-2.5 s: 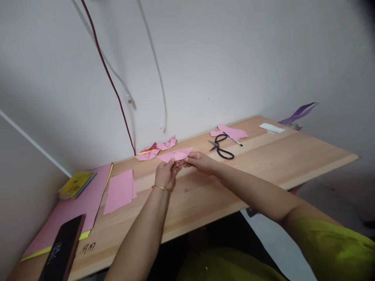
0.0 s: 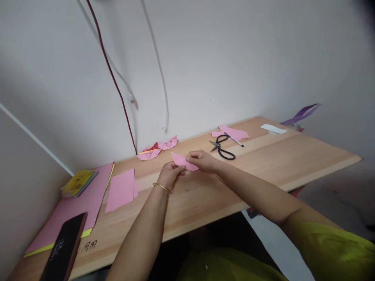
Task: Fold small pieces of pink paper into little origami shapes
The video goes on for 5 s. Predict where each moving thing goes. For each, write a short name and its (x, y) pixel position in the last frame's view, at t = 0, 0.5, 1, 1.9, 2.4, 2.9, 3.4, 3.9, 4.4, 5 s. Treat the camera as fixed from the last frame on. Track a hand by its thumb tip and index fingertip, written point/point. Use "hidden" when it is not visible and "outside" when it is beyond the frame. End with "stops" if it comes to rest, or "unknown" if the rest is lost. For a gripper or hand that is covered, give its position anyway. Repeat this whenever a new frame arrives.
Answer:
folded pink origami paper: (183, 162) (180, 158) (178, 156) (173, 154) (182, 157) (188, 151) (178, 157) (178, 159) stops
left hand: (187, 167)/(186, 165) (183, 162)/(180, 162) (180, 161)/(179, 162) (175, 159)/(172, 161) (183, 163)/(181, 164) (166, 160)/(164, 163) (180, 160)/(178, 163) (183, 161)/(180, 159) (178, 158)/(177, 155) (180, 161)/(176, 156)
right hand: (187, 159)/(188, 163) (188, 165)/(186, 159) (186, 162)/(183, 158) (188, 158)/(189, 158) (185, 162)/(186, 165) (189, 157)/(192, 161) (185, 161)/(187, 164) (186, 158)/(184, 156) (187, 162)/(183, 162) (184, 165)/(182, 163)

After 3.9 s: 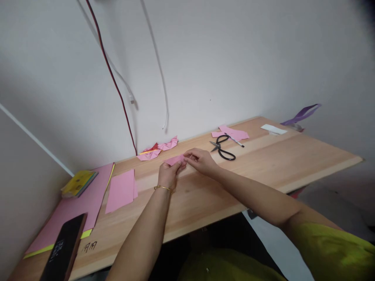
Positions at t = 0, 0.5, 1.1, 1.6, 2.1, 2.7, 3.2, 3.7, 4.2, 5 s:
right hand: (187, 159)/(185, 157) (187, 162)/(183, 162) (185, 166)/(182, 164) (185, 166)/(183, 165) (184, 166)/(183, 166) (184, 166)/(185, 162) (184, 166)/(185, 162) stops

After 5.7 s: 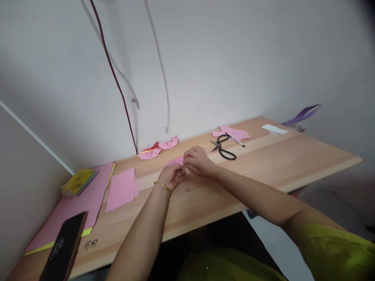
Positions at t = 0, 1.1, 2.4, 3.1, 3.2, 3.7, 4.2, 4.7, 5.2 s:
folded pink origami paper: (179, 161) (183, 163) (185, 164) (186, 167) (186, 167) (184, 160) stops
left hand: (183, 166)/(183, 165) (186, 161)/(187, 163) (186, 162)/(187, 165) (186, 165)/(188, 171) (186, 166)/(187, 171) (189, 165)/(187, 165) (178, 156)/(183, 163) (191, 167)/(188, 170) (192, 169)/(189, 170)

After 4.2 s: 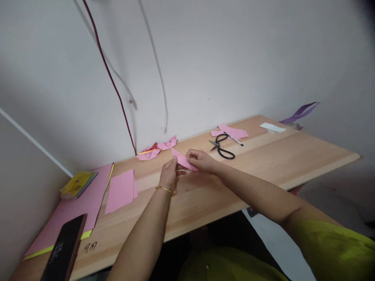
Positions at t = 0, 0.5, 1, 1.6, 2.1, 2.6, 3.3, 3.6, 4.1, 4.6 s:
folded pink origami paper: (183, 161) (183, 160) (182, 160) (184, 161) (183, 166) (182, 166) (188, 171) stops
left hand: (177, 157)/(182, 163) (190, 167)/(187, 170) (191, 169)/(188, 170) (185, 161)/(183, 168) (186, 163)/(184, 163) (185, 162)/(181, 165) (184, 168)/(188, 168) (187, 173)/(192, 175) (185, 173)/(193, 174) (182, 175)/(192, 177)
right hand: (189, 161)/(189, 161) (187, 162)/(188, 161) (187, 162)/(188, 161) (188, 160)/(189, 161) (187, 165)/(188, 166) (186, 165)/(186, 166) (191, 168)/(191, 170) (191, 169)/(190, 170) (196, 172)/(193, 174) (197, 174)/(195, 178)

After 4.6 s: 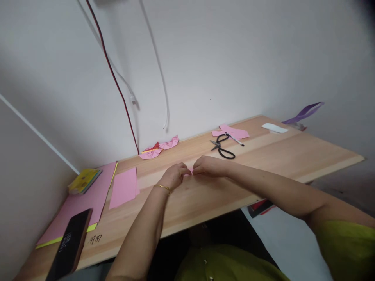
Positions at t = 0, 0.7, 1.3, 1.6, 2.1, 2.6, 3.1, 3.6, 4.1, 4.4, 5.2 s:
folded pink origami paper: (191, 169) (192, 171) (191, 172) (192, 172) (190, 171) (188, 171) (183, 173) (179, 161) (175, 161) (176, 161) (177, 164)
left hand: (183, 174)/(192, 176) (192, 185)/(194, 175) (189, 187)/(190, 179) (188, 187)/(188, 179) (187, 184)/(188, 179) (185, 184)/(186, 178) (179, 179)/(178, 176) (180, 163)/(176, 166) (179, 163)/(177, 163) (179, 163)/(177, 163) (182, 165)/(179, 162)

